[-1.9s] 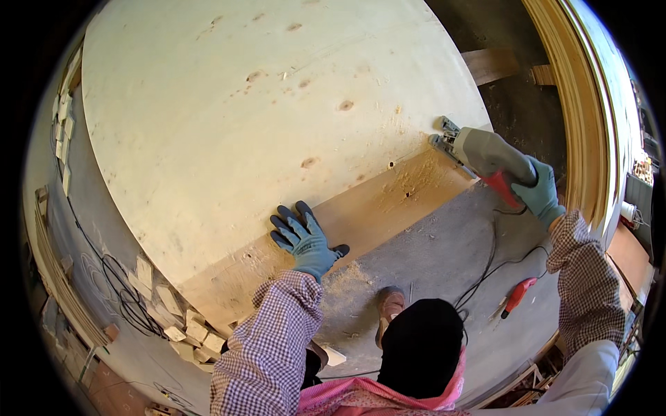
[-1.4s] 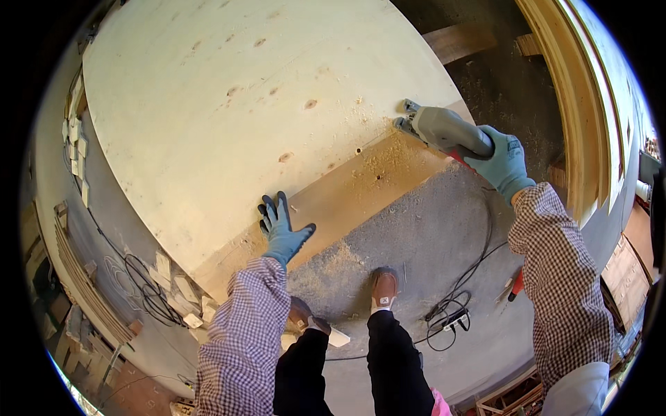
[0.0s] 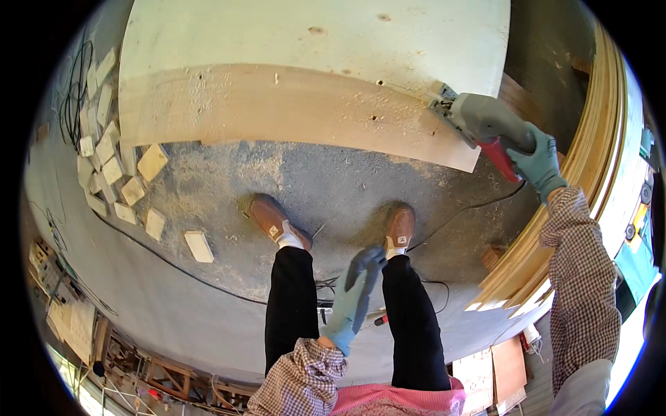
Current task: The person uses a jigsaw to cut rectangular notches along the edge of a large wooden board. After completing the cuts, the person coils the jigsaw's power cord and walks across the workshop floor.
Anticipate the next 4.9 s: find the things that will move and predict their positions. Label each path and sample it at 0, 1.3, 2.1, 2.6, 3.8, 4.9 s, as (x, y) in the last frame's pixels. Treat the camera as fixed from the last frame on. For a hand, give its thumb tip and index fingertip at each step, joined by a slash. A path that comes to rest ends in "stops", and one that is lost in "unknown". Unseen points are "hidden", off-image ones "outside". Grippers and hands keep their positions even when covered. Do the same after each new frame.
red and grey jigsaw: (483, 125) (476, 122) (471, 122) (466, 118) (452, 110) (431, 102)
left hand: (372, 265)/(376, 249) (432, 275)/(430, 242) (436, 274)/(428, 239) (434, 271)/(428, 236) (432, 270)/(426, 235) (434, 278)/(424, 239)
right hand: (507, 151)/(521, 124) (506, 161)/(509, 130) (500, 160)/(503, 130) (495, 155)/(500, 126) (482, 146)/(484, 124) (462, 140)/(464, 113)

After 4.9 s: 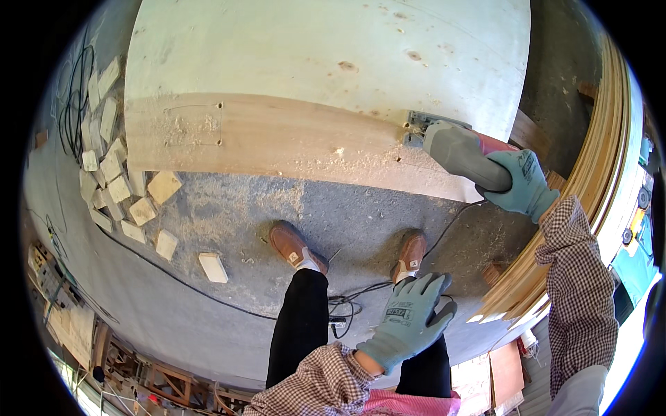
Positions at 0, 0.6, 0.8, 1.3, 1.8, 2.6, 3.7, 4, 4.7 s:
red and grey jigsaw: (459, 150) (449, 148) (449, 148) (461, 147) (528, 210) (488, 208) (482, 200) (480, 201) (472, 200)
left hand: (453, 310)/(446, 277) (450, 314)/(445, 277) (446, 312)/(441, 276) (441, 307)/(433, 273) (448, 313)/(444, 280) stops
right hand: (484, 188)/(488, 163) (476, 185)/(480, 156) (475, 183)/(478, 155) (490, 178)/(494, 152) (547, 258)/(558, 233) (505, 243)/(506, 220) (500, 237)/(500, 216) (498, 238)/(499, 217) (492, 239)/(492, 216)

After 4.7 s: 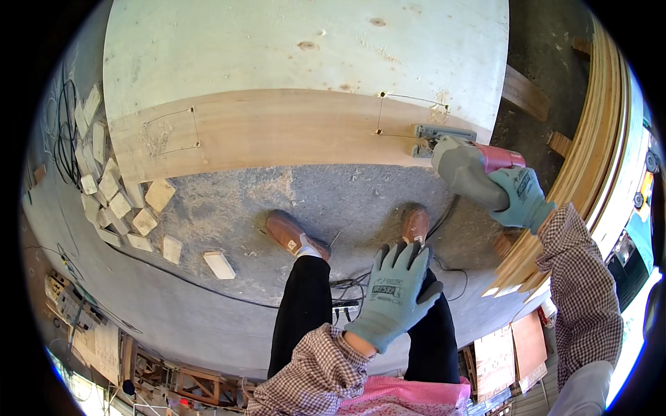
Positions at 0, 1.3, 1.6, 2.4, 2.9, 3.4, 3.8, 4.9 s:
red and grey jigsaw: (466, 166) (448, 164) (446, 162) (439, 160) (433, 162) (428, 162) (421, 162) (390, 179)
left hand: (436, 287)/(427, 246) (413, 273)/(396, 224) unknown
right hand: (493, 208)/(490, 183) (476, 206)/(474, 185) (474, 206)/(472, 180) (474, 207)/(467, 182) (466, 210)/(461, 186) (460, 209)/(455, 184) (450, 209)/(448, 179) (400, 202)/(404, 193)

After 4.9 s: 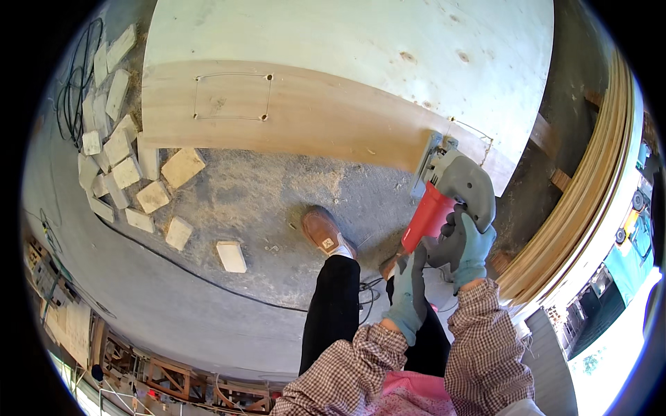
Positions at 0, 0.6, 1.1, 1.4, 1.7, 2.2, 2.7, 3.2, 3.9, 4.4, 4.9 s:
red and grey jigsaw: (451, 192) (454, 182) (458, 179) (460, 175) (463, 170) (463, 167) (462, 165) (456, 163) (462, 165) (454, 187) (277, 213)
left hand: (428, 256)/(423, 244) (415, 246)/(435, 247) (416, 245)/(438, 244) (422, 241)/(442, 239) (425, 240)/(445, 236) (428, 237)/(448, 233) (412, 250)/(431, 239) (344, 329)/(355, 298) unknown
right hand: (460, 213)/(459, 206) (468, 204)/(466, 198) (472, 199)/(471, 193) (474, 194)/(473, 188) (475, 191)/(476, 184) (476, 186)/(476, 181) (464, 179)/(466, 175) (458, 171)/(464, 170) (468, 172)/(474, 167) (464, 202)/(472, 198) (293, 263)/(309, 242)

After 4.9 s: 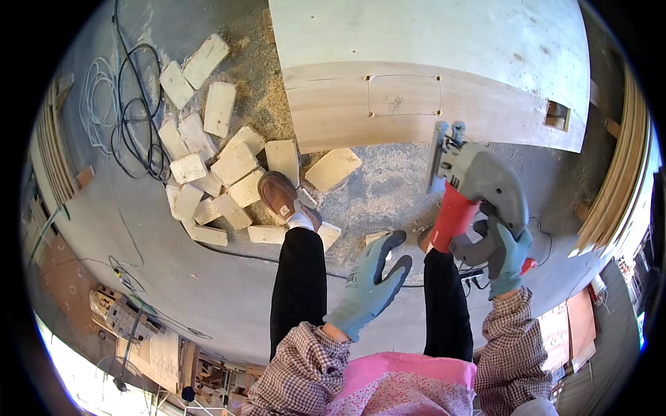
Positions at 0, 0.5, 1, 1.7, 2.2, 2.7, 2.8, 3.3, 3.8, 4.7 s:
red and grey jigsaw: (473, 189) (461, 169) (456, 159) (464, 154) (467, 147) (469, 136) (469, 133) (467, 126) (475, 121) (484, 91)
left hand: (406, 265)/(399, 238) (406, 263)/(399, 239) (413, 254)/(405, 225) (403, 245)/(397, 215) (409, 242)/(402, 211) (411, 239)/(404, 209) stops
right hand: (500, 224)/(499, 207) (465, 198)/(474, 191) (465, 173)/(466, 170) (475, 172)/(475, 171) (478, 168)/(479, 165) (481, 156)/(481, 154) (482, 153)/(481, 152) (481, 144)/(481, 144) (490, 143)/(498, 137) (517, 129)/(512, 109)

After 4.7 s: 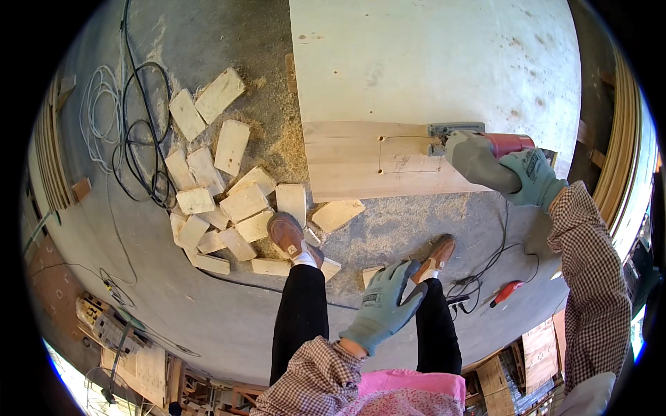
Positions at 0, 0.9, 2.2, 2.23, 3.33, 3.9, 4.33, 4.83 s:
red and grey jigsaw: (481, 154) hidden (445, 155) (444, 155) (423, 154) (416, 156) (425, 157) (500, 199)

